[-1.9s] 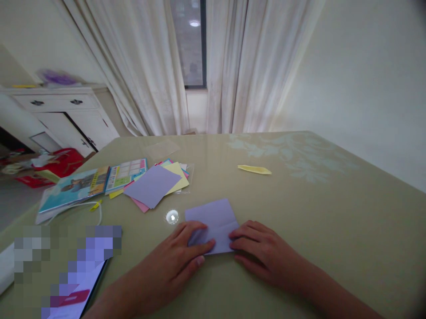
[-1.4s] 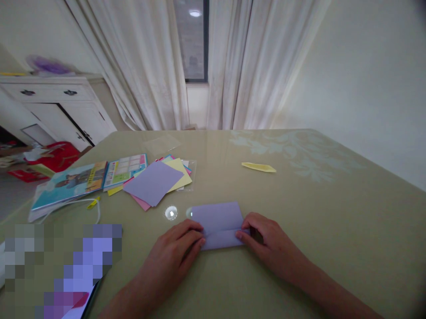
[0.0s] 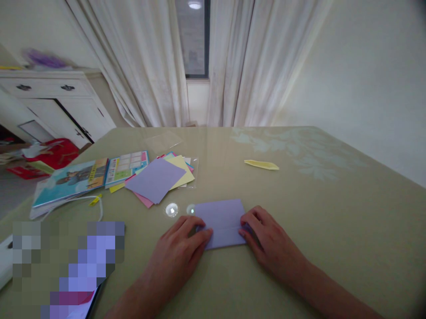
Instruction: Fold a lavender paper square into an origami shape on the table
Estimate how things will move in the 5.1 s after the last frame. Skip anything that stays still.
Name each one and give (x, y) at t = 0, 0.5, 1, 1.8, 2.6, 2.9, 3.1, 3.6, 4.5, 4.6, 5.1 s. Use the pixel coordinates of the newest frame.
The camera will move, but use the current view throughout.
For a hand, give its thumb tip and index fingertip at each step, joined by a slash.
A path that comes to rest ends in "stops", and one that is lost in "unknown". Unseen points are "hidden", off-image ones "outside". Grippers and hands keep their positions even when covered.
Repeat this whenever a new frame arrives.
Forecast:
left hand: (205, 237)/(213, 234) (205, 235)/(214, 233) (204, 232)/(212, 230) (203, 230)/(220, 227) (218, 249)/(222, 238) (223, 252)/(223, 233) (216, 238)/(218, 239) (214, 224)/(214, 226) (214, 230)/(220, 226) stops
right hand: (245, 227)/(243, 228) outside/(205, 239) (249, 291)/(250, 229) (230, 279)/(219, 246) (233, 260)/(226, 248) (240, 244)/(229, 234) (238, 236)/(235, 239) (241, 228)/(237, 230) (243, 229)/(234, 220) (243, 229)/(234, 221) (244, 226)/(233, 225)

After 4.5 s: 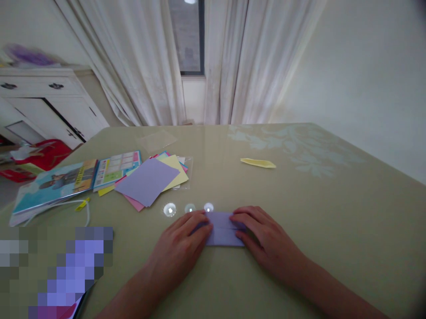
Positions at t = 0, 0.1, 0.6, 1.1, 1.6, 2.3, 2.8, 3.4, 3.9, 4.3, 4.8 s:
left hand: (208, 233)/(215, 228) (207, 233)/(215, 227) (207, 233)/(216, 226) (206, 232)/(214, 227) (198, 229)/(207, 221) (201, 239)/(202, 218) (200, 236)/(203, 223) (201, 237)/(209, 227) (201, 237)/(212, 226) (193, 240)/(214, 224) (192, 245)/(220, 224)
right hand: (238, 231)/(229, 221) (238, 231)/(229, 223) (239, 228)/(229, 226) (220, 262)/(213, 226) (223, 273)/(218, 226) (231, 273)/(219, 228) (230, 269)/(219, 229) (231, 256)/(223, 225) (241, 239)/(226, 223) (243, 231)/(233, 219) (249, 225)/(234, 215)

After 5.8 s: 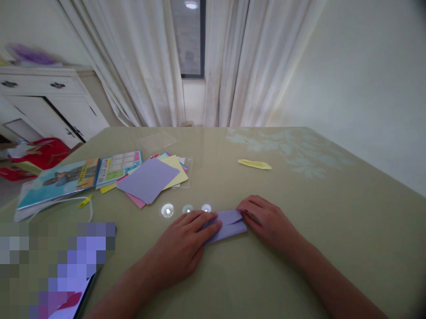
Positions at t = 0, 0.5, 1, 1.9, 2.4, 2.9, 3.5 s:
left hand: (197, 243)/(224, 225) (196, 245)/(224, 222) (196, 245)/(227, 232) stops
right hand: (243, 213)/(239, 215) (241, 209)/(236, 209) (244, 207)/(241, 211) (237, 214)/(237, 211) (236, 217)/(236, 210) (226, 236)/(219, 215) (230, 239)/(223, 216)

